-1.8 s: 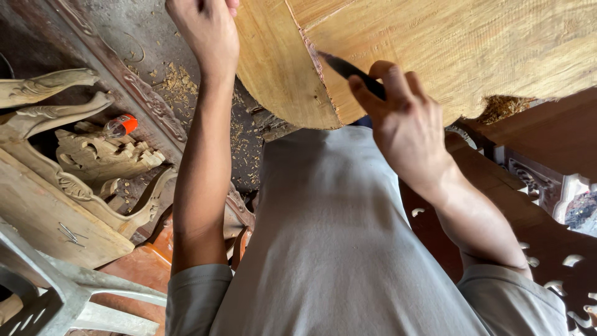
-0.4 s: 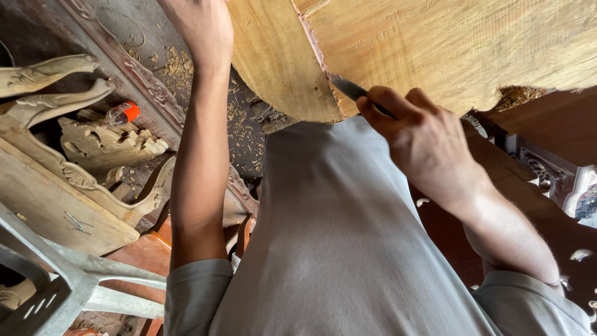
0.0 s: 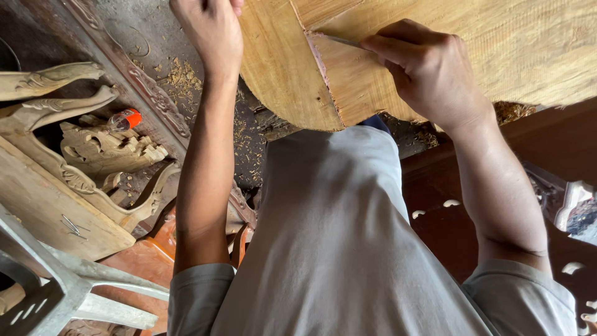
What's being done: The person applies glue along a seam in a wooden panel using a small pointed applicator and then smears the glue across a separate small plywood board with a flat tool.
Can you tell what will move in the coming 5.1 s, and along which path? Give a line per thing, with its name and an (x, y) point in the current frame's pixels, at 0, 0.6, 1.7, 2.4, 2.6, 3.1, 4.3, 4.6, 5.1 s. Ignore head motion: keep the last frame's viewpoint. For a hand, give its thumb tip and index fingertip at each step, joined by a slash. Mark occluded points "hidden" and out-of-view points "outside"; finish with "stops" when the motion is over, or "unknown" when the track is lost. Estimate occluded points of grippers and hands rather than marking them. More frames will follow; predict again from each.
small pointed knife with dark handle: (356, 45) (370, 81) (432, 136) (384, 57) (359, 40) (370, 20) (328, 31) outside outside
small stained plywood board: hidden hidden outside (311, 25) (303, 13) outside outside outside outside
right hand: (387, 47)/(370, 46) (395, 76)/(379, 71) (439, 156)/(444, 139) (398, 70)/(401, 49) (375, 57)/(375, 34) (379, 47)/(377, 25) (352, 55)/(343, 29) (404, 23)/outside (394, 24)/outside

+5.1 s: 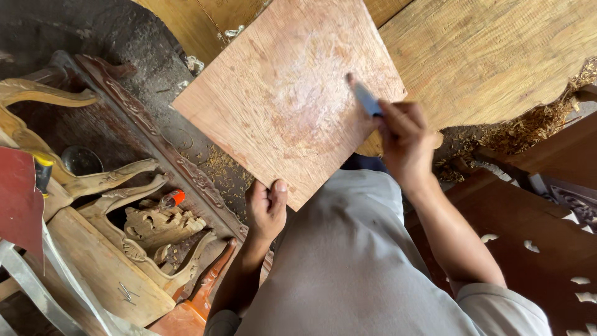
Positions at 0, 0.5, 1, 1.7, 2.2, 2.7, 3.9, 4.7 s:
small pointed knife with dark handle: (368, 103) (393, 146) (364, 160) (354, 168) (347, 173) (401, 157) (369, 155) (293, 153)
small stained plywood board: (293, 95) (295, 94) (294, 87) (300, 83) (298, 81) (300, 75) (177, 69) (181, 77)
left hand: (280, 184)/(280, 180) (261, 160)/(265, 161) (258, 154)/(263, 145) (263, 149)/(265, 144) (260, 146)/(266, 144) (268, 146)/(267, 145) (186, 121)/(193, 115) (170, 84)/(177, 73)
right hand: (374, 125)/(371, 109) (403, 151)/(402, 142) (359, 178)/(361, 173) (366, 195)/(366, 188) (351, 174)/(352, 180) (406, 162)/(411, 159) (379, 170)/(380, 160) (310, 167)/(298, 153)

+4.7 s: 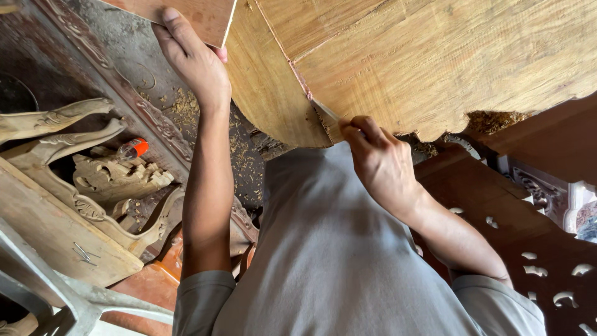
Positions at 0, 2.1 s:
small pointed knife with dark handle: (336, 119) (356, 138)
right hand: (356, 137)/(343, 120) (389, 150)/(358, 139)

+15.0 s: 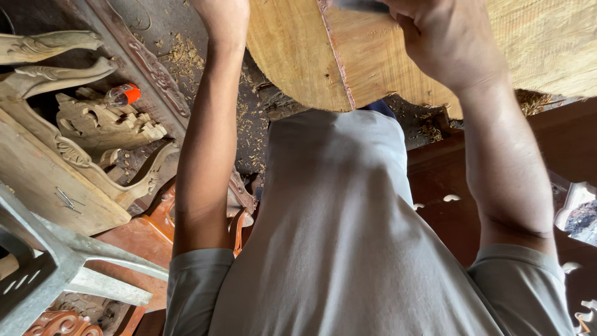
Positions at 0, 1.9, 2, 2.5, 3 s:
small pointed knife with dark handle: (366, 6) (386, 113) (406, 98) (457, 98) (531, 86)
right hand: (408, 1)/(402, 21) (411, 117)/(406, 103) (421, 113)/(419, 96) (457, 111)/(469, 92) (527, 101)/(536, 92)

